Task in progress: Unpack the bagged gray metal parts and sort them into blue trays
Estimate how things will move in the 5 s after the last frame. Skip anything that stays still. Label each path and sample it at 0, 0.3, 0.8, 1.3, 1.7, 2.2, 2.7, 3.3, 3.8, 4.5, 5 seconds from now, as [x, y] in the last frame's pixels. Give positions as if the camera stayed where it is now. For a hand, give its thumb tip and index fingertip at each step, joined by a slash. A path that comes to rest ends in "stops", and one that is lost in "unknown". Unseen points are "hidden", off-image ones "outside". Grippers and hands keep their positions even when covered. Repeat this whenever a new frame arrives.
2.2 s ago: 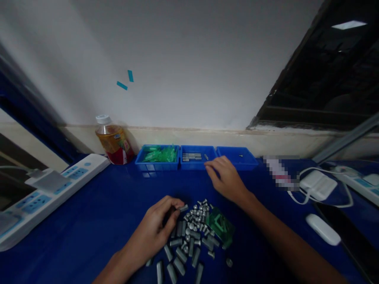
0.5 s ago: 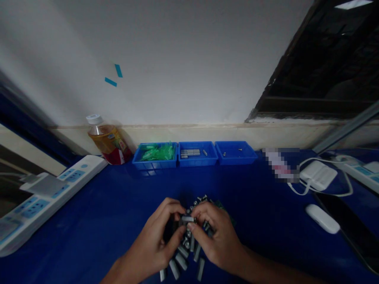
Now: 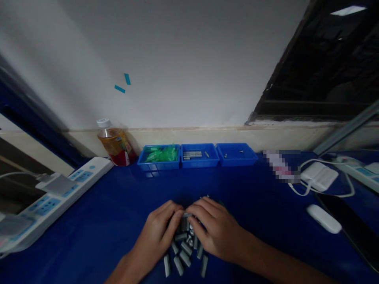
gray metal bar: [187, 215] [193, 177] [199, 152] hidden hidden hidden hidden hidden hidden hidden hidden
gray metal bar: hidden hidden [176, 223] [172, 216] [172, 207] [191, 230] [192, 221] [202, 154] [199, 154] stops
gray metal bar: hidden hidden hidden [178, 228] [178, 228] [178, 228] [178, 228] [178, 228] [181, 217] [189, 221] [201, 166]
left hand: [182, 213]/[184, 223] [183, 216]/[187, 209] [180, 228]/[183, 211] [168, 210]/[178, 207] [173, 211]/[175, 211] [188, 224]/[189, 228] [189, 222]/[188, 227] [175, 231]/[175, 227] [177, 217]/[178, 223] [185, 223]/[189, 224] [183, 216]/[186, 203]
right hand: [191, 221]/[186, 221] [196, 179]/[193, 178] [198, 154]/[198, 153] [214, 204]/[208, 202] [206, 215]/[200, 209] [196, 232]/[194, 230] [195, 229]/[193, 219] [205, 155]/[205, 155] [197, 188]/[197, 181] [196, 223]/[194, 225] [202, 170]/[202, 169]

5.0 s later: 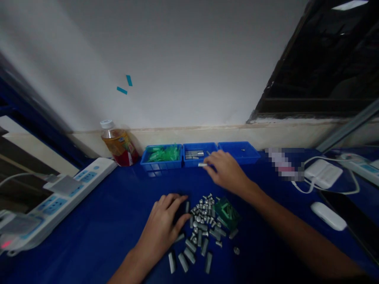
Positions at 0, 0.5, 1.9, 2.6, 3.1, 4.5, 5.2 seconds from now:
gray metal bar: [203, 165] [200, 154] hidden hidden hidden hidden hidden
gray metal bar: [187, 207] [186, 209] [199, 222] [205, 152] hidden hidden hidden
gray metal bar: hidden hidden hidden hidden [189, 216] [200, 228] [198, 227]
left hand: [187, 214]/[189, 201] [186, 215]/[186, 209] [191, 222]/[187, 233] [188, 224]/[188, 217] [185, 221]/[189, 215] [194, 226]/[193, 234] [193, 224]/[194, 230]
right hand: [204, 168]/[204, 168] [203, 158]/[202, 157] [197, 231]/[195, 225] [204, 150]/[208, 148] [220, 203]/[217, 200] [205, 233]/[200, 226] [206, 230]/[200, 222]

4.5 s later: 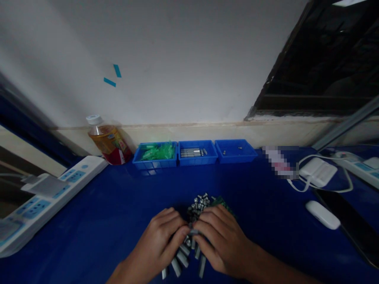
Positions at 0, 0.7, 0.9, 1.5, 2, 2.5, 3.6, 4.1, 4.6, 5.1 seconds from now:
gray metal bar: [194, 231] [192, 231] [209, 174] [206, 150] hidden hidden hidden hidden hidden hidden
small silver screw: hidden hidden hidden hidden hidden hidden [201, 188] [232, 150] hidden hidden
left hand: [188, 229]/[187, 237] [187, 227]/[188, 233] [188, 226]/[191, 217] [181, 221]/[188, 212] [178, 215]/[186, 206] [183, 211]/[183, 212] [196, 196]/[197, 198] [199, 196]/[205, 198] [194, 193]/[198, 191] [196, 190]/[193, 192]
right hand: [199, 236]/[194, 229] [200, 233]/[195, 226] [213, 180]/[213, 178] [210, 149]/[208, 148] [208, 152]/[207, 153] [216, 207]/[213, 210] [207, 188]/[206, 189] [232, 149]/[233, 151] [204, 181]/[202, 184] [200, 188]/[195, 186]

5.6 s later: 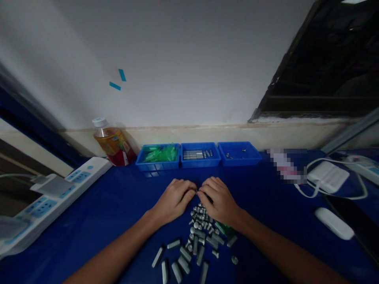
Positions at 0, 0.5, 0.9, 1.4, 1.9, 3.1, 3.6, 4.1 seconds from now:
small silver screw: [197, 191] [197, 190] [199, 189] [230, 154] hidden hidden hidden hidden
small silver screw: hidden hidden hidden hidden [198, 187] [242, 143] [234, 153] hidden
left hand: [195, 192]/[196, 193] [195, 194]/[196, 194] [194, 193]/[199, 186] [199, 201]/[208, 200] [201, 190]/[198, 190] unknown
right hand: [200, 193]/[200, 198] [201, 193]/[199, 193] [204, 188]/[203, 189] [230, 153]/[233, 158] [202, 195]/[200, 189] [242, 144]/[240, 144] [235, 151]/[235, 152] [231, 200]/[228, 202]

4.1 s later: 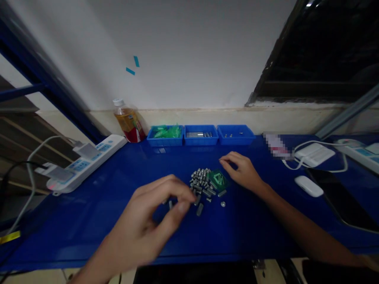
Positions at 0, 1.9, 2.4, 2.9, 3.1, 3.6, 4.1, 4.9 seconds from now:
gray metal bar: hidden [185, 180] [187, 183] [187, 179] [184, 178] [210, 130] [203, 133] hidden
gray metal bar: hidden hidden hidden hidden hidden [170, 204] [169, 195] [170, 193]
left hand: [180, 205]/[185, 200] [187, 182]/[189, 183] [189, 185]/[190, 187] [183, 176]/[184, 181] [182, 173]/[182, 182] [176, 187]/[179, 180] [165, 194]/[173, 186] [164, 174]/[166, 178]

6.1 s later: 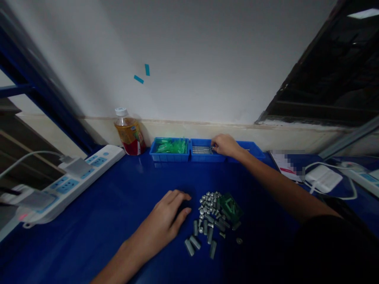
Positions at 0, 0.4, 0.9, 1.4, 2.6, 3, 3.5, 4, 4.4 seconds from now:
gray metal bar: [177, 227] [177, 227] [185, 207] [211, 208] [207, 209] [203, 208] [201, 204] [217, 149] [213, 150]
left hand: [188, 208]/[192, 203] [173, 235]/[181, 211] [183, 208]/[185, 210] [210, 204]/[206, 209] [203, 210]/[205, 214] [203, 208]/[202, 220] [201, 202]/[200, 218] [200, 208]/[204, 209] [199, 206]/[202, 210]
right hand: [215, 148]/[214, 146] [217, 149]/[213, 150] [221, 167]/[218, 166] [217, 209]/[213, 208] [215, 216]/[209, 209] [213, 223]/[204, 217] [209, 215]/[202, 206] [218, 150]/[218, 151] [218, 153]/[216, 153]

